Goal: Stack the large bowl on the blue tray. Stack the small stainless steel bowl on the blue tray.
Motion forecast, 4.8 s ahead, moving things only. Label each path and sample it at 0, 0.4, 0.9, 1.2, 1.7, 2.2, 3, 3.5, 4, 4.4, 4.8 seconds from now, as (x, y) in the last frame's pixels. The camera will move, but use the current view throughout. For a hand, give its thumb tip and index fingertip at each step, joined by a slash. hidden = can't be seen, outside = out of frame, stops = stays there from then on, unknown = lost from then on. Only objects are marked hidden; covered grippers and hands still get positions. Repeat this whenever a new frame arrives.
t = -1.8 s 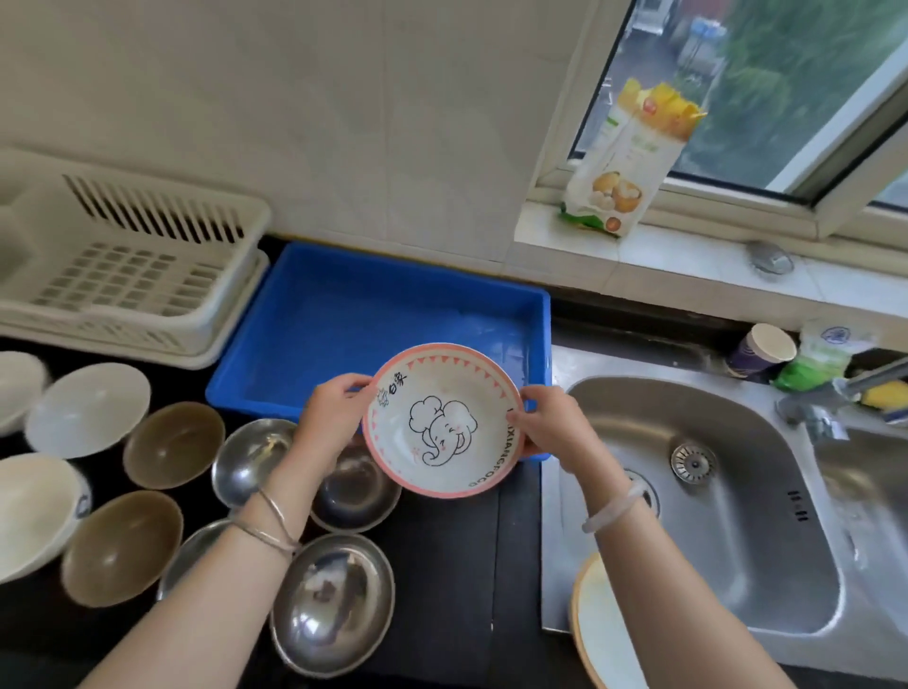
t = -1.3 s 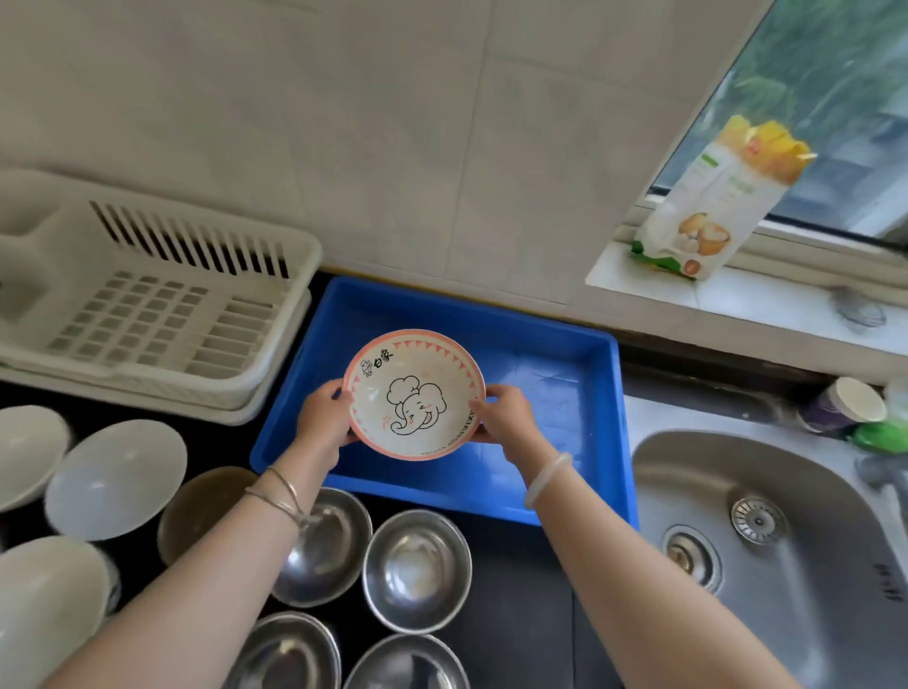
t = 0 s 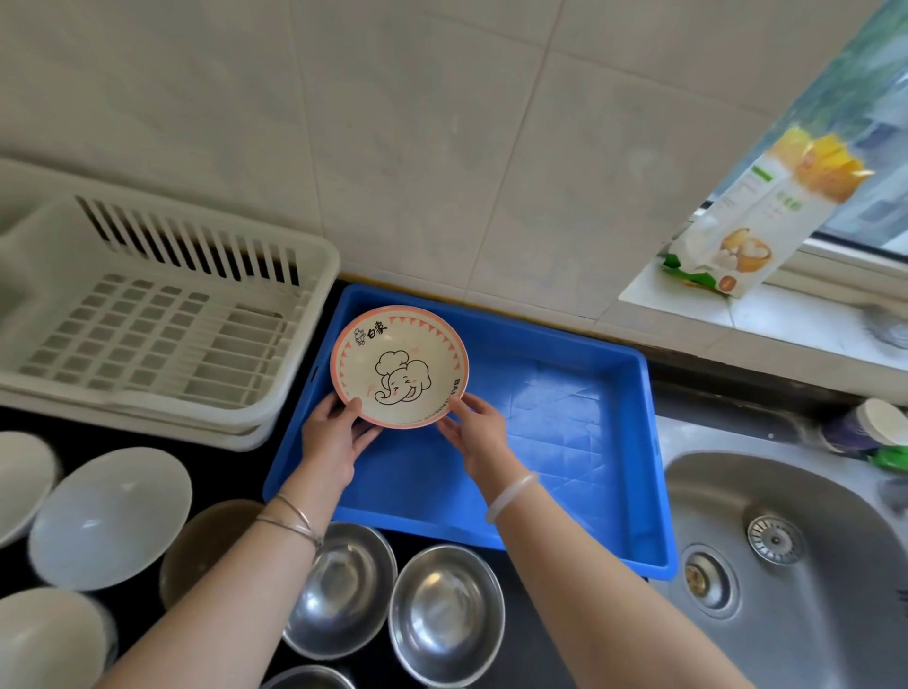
large pink-rimmed elephant bowl: (399, 367) (410, 411) stops
large orange-rimmed bowl: outside outside outside outside outside (585, 497) (407, 357) stops
small stainless steel bowl: (447, 615) (447, 615) (447, 615) (447, 615) (447, 615) (447, 615) (447, 615) (447, 615) (447, 615) (448, 616) (460, 630)
left hand: (360, 401)/(356, 383) (372, 413)/(365, 398) (631, 627)/(618, 588) outside outside/(691, 652) (506, 485)/(508, 480) (351, 362)/(348, 358) (347, 367)/(339, 352) (392, 556)/(391, 539) outside/(402, 684) outside/(399, 685)
right hand: (449, 397)/(449, 393) (459, 405)/(448, 402) (707, 634)/(690, 605) outside outside (653, 514)/(645, 478) (465, 367)/(453, 364) (464, 364)/(453, 354) (494, 486)/(478, 483) (494, 612)/(491, 590) (516, 619)/(499, 622)

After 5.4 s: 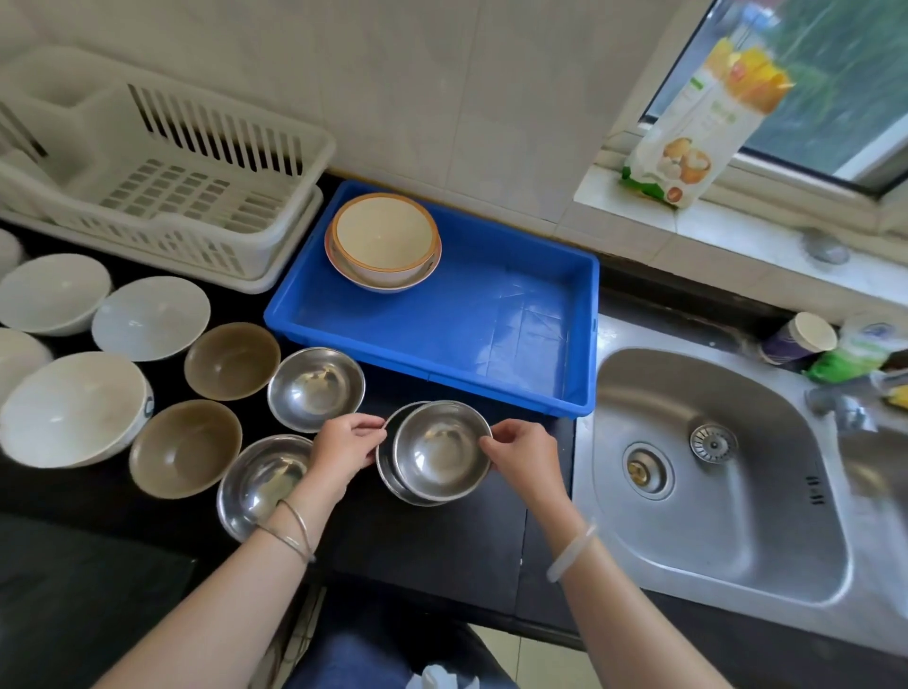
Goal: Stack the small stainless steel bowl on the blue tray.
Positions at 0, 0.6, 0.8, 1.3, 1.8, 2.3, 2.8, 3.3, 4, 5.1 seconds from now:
small stainless steel bowl: (441, 450) (430, 450) (429, 440) (482, 315) (487, 299) (484, 264) (485, 254) stops
small stainless steel bowl: (394, 462) (432, 465) (431, 453) (481, 328) (484, 311) (481, 277) (482, 267) (484, 279) stops
small stainless steel bowl: (316, 389) (316, 389) (316, 389) (316, 389) (316, 389) (316, 389) (316, 389) (316, 389) (320, 392) (316, 464)
small stainless steel bowl: (263, 484) (263, 484) (263, 484) (263, 484) (263, 484) (263, 484) (263, 484) (263, 484) (278, 488) (323, 471)
left hand: (384, 433)/(385, 421) (390, 441)/(392, 426) (391, 427)/(392, 413) (440, 301)/(444, 300) (454, 297)/(453, 294) (457, 278)/(458, 277) (458, 271)/(457, 269) (412, 318)/(410, 308) (239, 513)/(220, 495) (269, 486)/(267, 477)
right hand: (485, 440)/(478, 440) (467, 440)/(472, 439) (470, 431)/(475, 432) (518, 310)/(519, 320) (521, 305)/(514, 309) (516, 282)/(508, 284) (518, 275)/(507, 273) (470, 302)/(457, 304) (363, 393)/(354, 397) (353, 442)/(353, 431)

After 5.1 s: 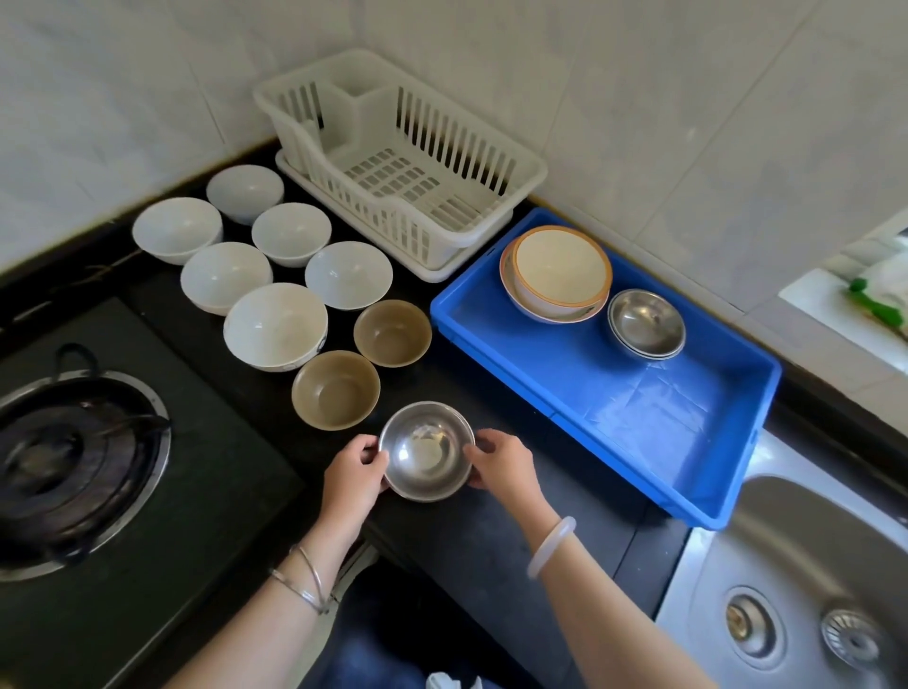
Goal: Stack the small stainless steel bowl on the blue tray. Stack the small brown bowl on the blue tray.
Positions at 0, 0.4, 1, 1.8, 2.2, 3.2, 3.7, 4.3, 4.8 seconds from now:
small stainless steel bowl: (427, 450) (495, 381) (667, 321) (656, 318) stops
small stainless steel bowl: (427, 459) (503, 387) (678, 322) (661, 325) (653, 333) (644, 338) stops
small brown bowl: (392, 332) (392, 332) (392, 332) (392, 332) (392, 332) (392, 332) (389, 331) (340, 387) (353, 381)
small brown bowl: (335, 389) (335, 389) (335, 389) (335, 389) (335, 389) (335, 389) (342, 394) (350, 400) (361, 396)
left hand: (383, 451)/(384, 442) (446, 369)/(454, 363) (627, 308)/(633, 310) (629, 323)/(614, 308) (634, 322)/(623, 310) (342, 396)/(338, 365) (304, 407)/(296, 385) (301, 398)/(299, 392) (312, 389)/(312, 374)
right hand: (465, 446)/(465, 436) (536, 386)/(529, 378) (701, 346)/(697, 340) (688, 338)/(671, 341) (687, 337)/(675, 333) (430, 348)/(431, 358) (423, 345)/(411, 342) (376, 378)/(374, 375) (386, 379)/(382, 371)

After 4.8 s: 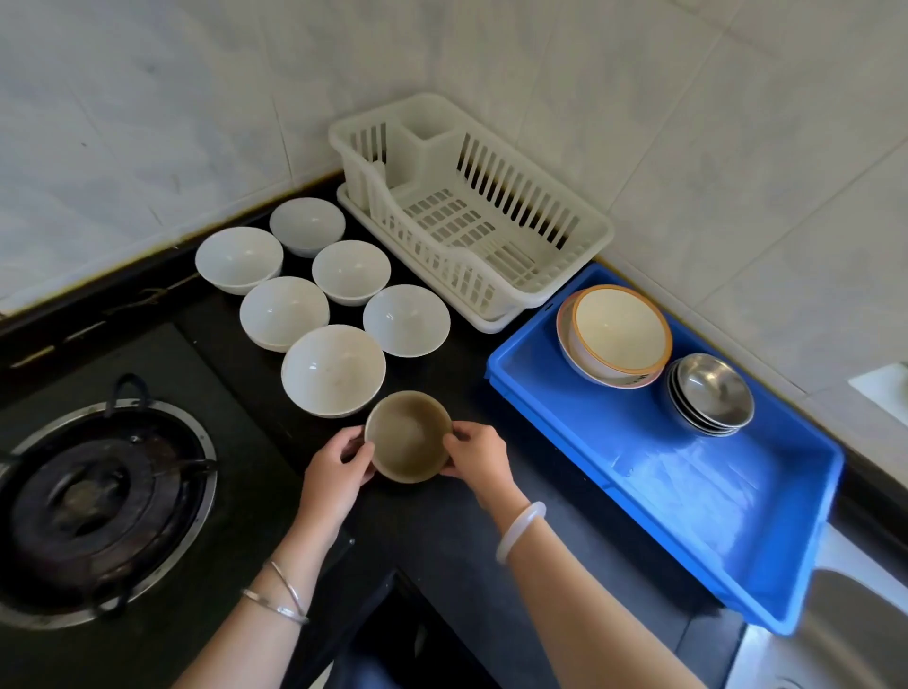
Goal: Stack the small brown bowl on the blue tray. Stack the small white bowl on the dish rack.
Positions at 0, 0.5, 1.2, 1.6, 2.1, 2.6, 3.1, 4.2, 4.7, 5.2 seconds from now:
small brown bowl: (409, 436) (628, 409) (755, 483) (768, 459) (771, 453) (779, 451) stops
small white bowl: (406, 320) (406, 320) (406, 320) (406, 320) (406, 320) (406, 320) (406, 320) (344, 351) (338, 368) (337, 370)
small white bowl: (333, 369) (333, 369) (333, 369) (333, 369) (333, 369) (333, 369) (333, 369) (341, 402) (349, 393) (348, 393)
left hand: (369, 443)/(367, 424) (593, 401)/(599, 389) (731, 476)/(729, 468) (748, 459)/(753, 448) (753, 457)/(760, 446) (671, 438)/(679, 428) (387, 402)/(386, 378) (280, 381)/(286, 373) (296, 390)/(289, 372) (295, 387)/(286, 367)
right hand: (443, 437)/(437, 425) (655, 449)/(640, 432) (753, 517)/(752, 503) (773, 493)/(763, 481) (785, 486)/(774, 480) (717, 473)/(700, 464) (460, 371)/(462, 365) (389, 351)/(382, 354) (383, 368)/(383, 369) (373, 375)/(369, 360)

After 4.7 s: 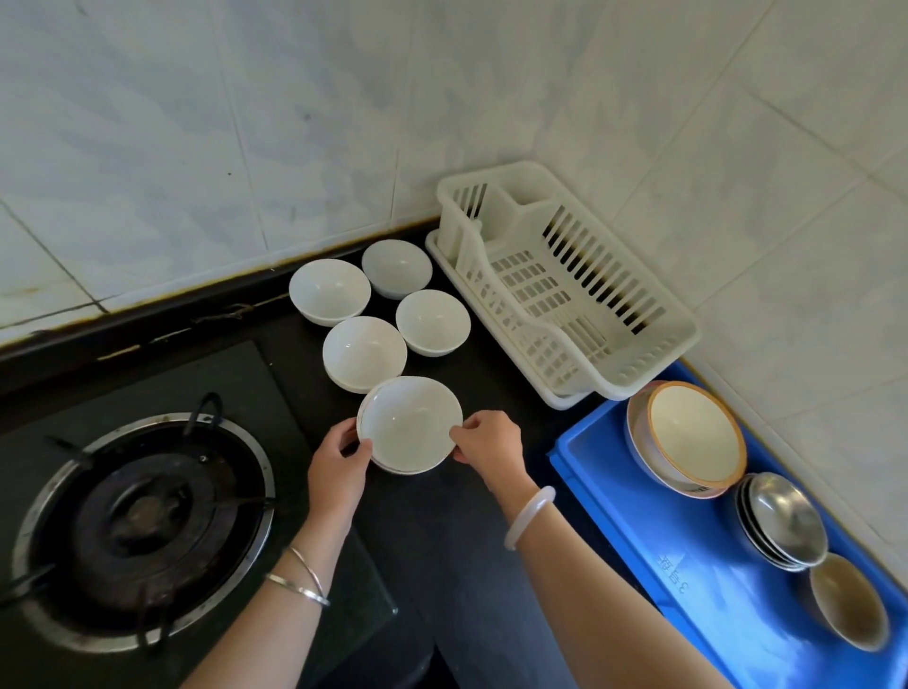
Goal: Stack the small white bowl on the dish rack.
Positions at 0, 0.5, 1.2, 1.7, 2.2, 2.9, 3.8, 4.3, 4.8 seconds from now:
small white bowl: (410, 422) (406, 423) (536, 256) (544, 250) (538, 256) (545, 248) stops
small white bowl: (407, 443) (406, 443) (527, 299) (536, 285) (531, 289) (538, 277) stops
small white bowl: (433, 322) (433, 322) (433, 322) (433, 322) (433, 322) (433, 322) (434, 322) (386, 323) (367, 350)
small white bowl: (365, 354) (365, 354) (365, 354) (365, 354) (365, 354) (365, 354) (364, 357) (359, 369) (369, 385)
left hand: (368, 439)/(362, 417) (367, 436)/(360, 411) (498, 249)/(497, 239) (520, 245)/(523, 237) (518, 250)/(521, 244) (528, 230)/(527, 226) (344, 373)/(325, 344) (326, 348)/(323, 344) (334, 358)/(326, 346)
right hand: (455, 432)/(455, 433) (443, 436)/(438, 417) (577, 273)/(569, 264) (575, 263)/(569, 260) (570, 263)/(562, 265) (590, 235)/(573, 248) (461, 340)/(457, 331) (423, 327)/(419, 325) (405, 349)/(404, 353)

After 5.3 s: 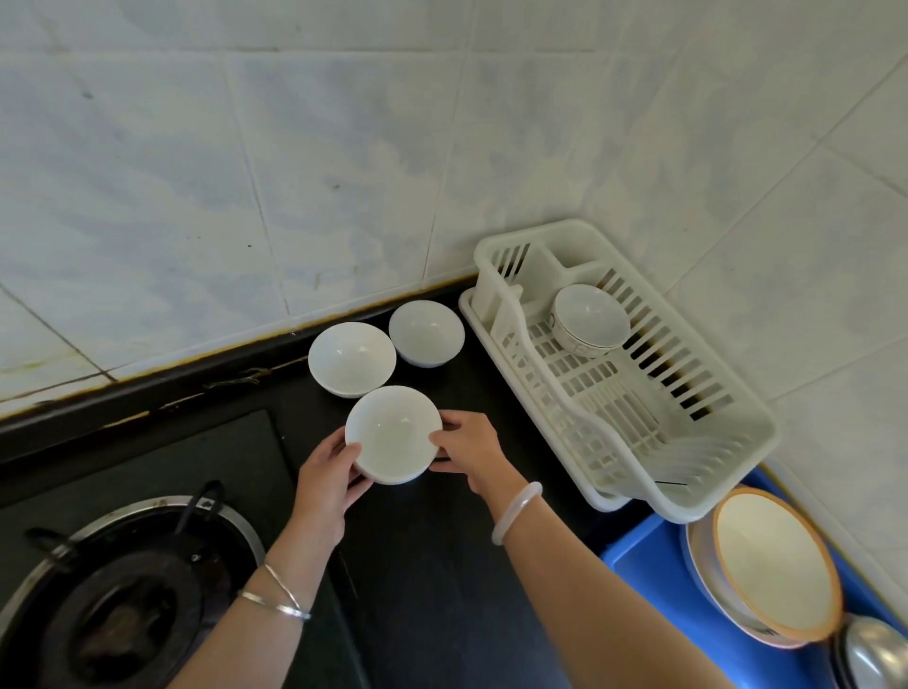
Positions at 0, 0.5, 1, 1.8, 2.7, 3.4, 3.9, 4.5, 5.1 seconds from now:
small white bowl: (393, 433) (579, 341) (659, 388) (655, 401) (673, 400) stops
small white bowl: (392, 455) (569, 382) (659, 419) (654, 430) (641, 422) (641, 422) (641, 422) (641, 422) hidden
small white bowl: (426, 332) (426, 332) (426, 332) (426, 332) (426, 332) (416, 311) (354, 347) (356, 355) (554, 320)
small white bowl: (352, 358) (352, 358) (352, 358) (352, 358) (352, 358) (352, 359) (352, 385) (357, 390) (543, 364)
left hand: (358, 443)/(349, 424) (547, 341)/(541, 318) (643, 386)/(636, 370) (636, 395)/(633, 387) (356, 379)/(331, 353) (330, 383)/(310, 361) (300, 364)/(309, 360) (316, 367)/(314, 354) (508, 313)/(514, 297)
right hand: (426, 435)/(425, 411) (619, 363)/(617, 344) (698, 365)/(689, 384) (698, 386)/(692, 397) (458, 358)/(453, 373) (443, 335)/(444, 328) (390, 352)/(393, 350) (391, 370)/(388, 351) (599, 320)/(589, 333)

